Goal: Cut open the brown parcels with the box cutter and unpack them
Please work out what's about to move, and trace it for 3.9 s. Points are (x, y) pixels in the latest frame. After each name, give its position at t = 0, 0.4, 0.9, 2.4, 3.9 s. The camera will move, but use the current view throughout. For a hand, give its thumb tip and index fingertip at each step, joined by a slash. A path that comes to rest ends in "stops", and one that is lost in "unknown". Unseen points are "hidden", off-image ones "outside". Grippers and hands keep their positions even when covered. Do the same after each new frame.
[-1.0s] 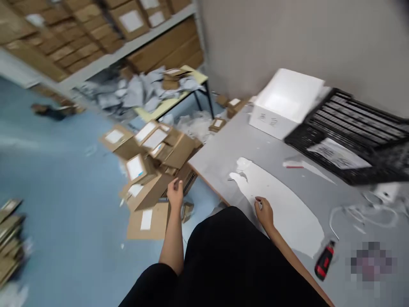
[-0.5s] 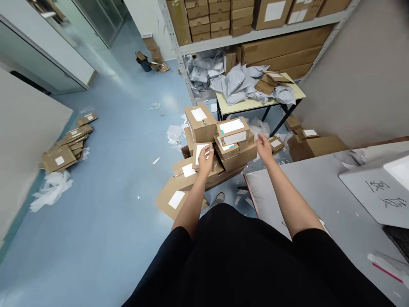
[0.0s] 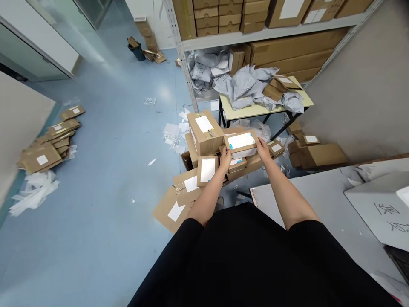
long brown parcel with white labels: (241, 142) (251, 142) (337, 258) outside outside
left hand: (229, 149)/(228, 145) (238, 149)/(236, 141) (318, 243)/(323, 234) outside outside/(333, 303)
right hand: (256, 142)/(256, 137) (268, 149)/(269, 142) (357, 297)/(365, 292) outside outside

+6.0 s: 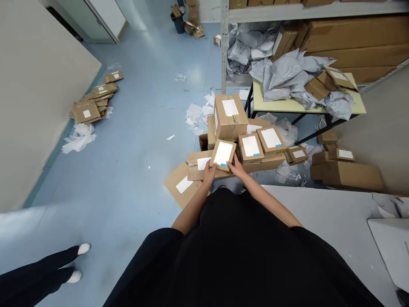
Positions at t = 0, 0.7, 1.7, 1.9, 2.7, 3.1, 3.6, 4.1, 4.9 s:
small brown parcel with white label: (223, 154) (258, 172) (299, 275) (299, 275) (306, 288) stops
small brown parcel with white label: (251, 147) (251, 147) (251, 147) (251, 147) (251, 147) (251, 147) (249, 148) (271, 187) (307, 266)
left hand: (215, 164)/(212, 159) (244, 178)/(244, 168) (294, 282)/(296, 270) (295, 279)/(295, 268) (223, 179)/(225, 178) (239, 157)/(238, 156) (243, 157)/(240, 152) (257, 191)/(259, 183) (290, 253)/(296, 246)
right hand: (226, 161)/(231, 150) (259, 186)/(277, 178) (308, 305)/(318, 303) (307, 304)/(317, 302) (260, 195)/(263, 190) (261, 156)/(263, 156) (255, 157)/(259, 154) (269, 203)/(275, 204) (293, 281)/(297, 282)

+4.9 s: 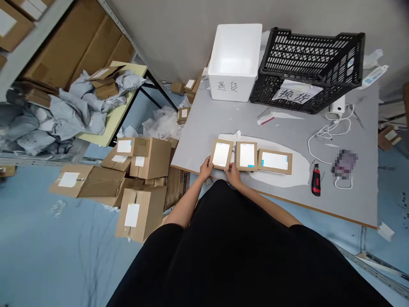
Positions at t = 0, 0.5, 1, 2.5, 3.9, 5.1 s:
long brown parcel with white labels: (275, 161) (275, 161) (275, 161) (274, 160) (281, 166) (277, 171)
small brown parcel with white label: (247, 156) (247, 156) (246, 156) (230, 145) stops
small brown parcel with white label: (221, 154) (220, 151) (209, 143) stops
left hand: (212, 164)/(211, 156) (216, 160)/(210, 153) (215, 154)/(209, 144) (268, 160)/(261, 156) (268, 157)/(265, 161) (263, 172)/(264, 166)
right hand: (225, 170)/(227, 167) (223, 167)/(226, 162) (241, 159)/(242, 153) (285, 166)/(290, 160) (306, 168)/(297, 167) (295, 176)/(293, 169)

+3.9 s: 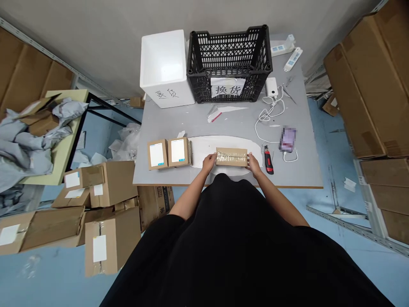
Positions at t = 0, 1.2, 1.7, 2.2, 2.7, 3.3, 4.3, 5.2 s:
left hand: (216, 153)/(216, 156) (215, 167)/(215, 161) (215, 164)/(215, 163) (216, 158)/(216, 159) (216, 163)/(216, 160) (215, 162)/(216, 163) (219, 165)/(218, 159) (222, 152)/(225, 152)
right hand: (249, 153)/(245, 155) (243, 163)/(242, 157) (244, 163)/(242, 161) (243, 159)/(242, 157) (245, 163)/(245, 160) (246, 162)/(244, 162) (245, 163)/(245, 158) (248, 157)/(246, 155)

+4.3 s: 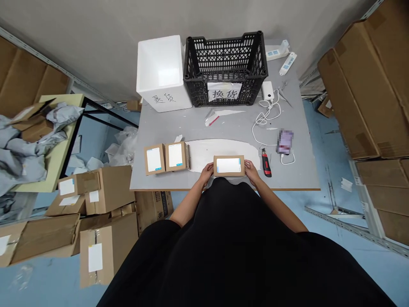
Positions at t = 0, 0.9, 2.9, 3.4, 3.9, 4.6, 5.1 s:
red and black box cutter: (266, 163) (266, 163) (266, 163) (266, 163) (266, 163) (265, 160) (252, 157)
left hand: (217, 169)/(216, 163) (220, 156)/(223, 156) (215, 164)/(218, 164) (216, 163)/(215, 156) (218, 163)/(214, 155) (223, 173)/(216, 152) (222, 173)/(216, 152)

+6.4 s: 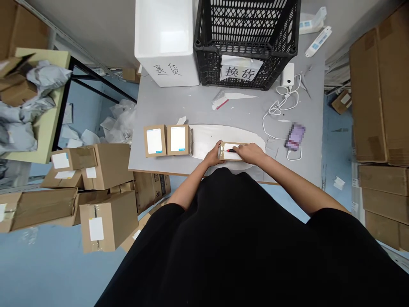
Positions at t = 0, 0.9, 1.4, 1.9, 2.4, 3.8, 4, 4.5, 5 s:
red and black box cutter: (236, 150) (237, 152) (240, 151) (246, 152) (262, 154) (273, 166) (273, 167) (274, 167) (277, 168)
left hand: (225, 164)/(222, 141) (224, 164)/(224, 141) (224, 164)/(224, 142) (224, 163)/(225, 143) (224, 163)/(225, 144) (232, 164)/(237, 144) stops
right hand: (240, 154)/(235, 151) (240, 154)/(227, 151) (243, 154)/(230, 151) (253, 155)/(236, 152) (268, 158)/(251, 153) (267, 165)/(263, 153) (267, 166)/(263, 154) stops

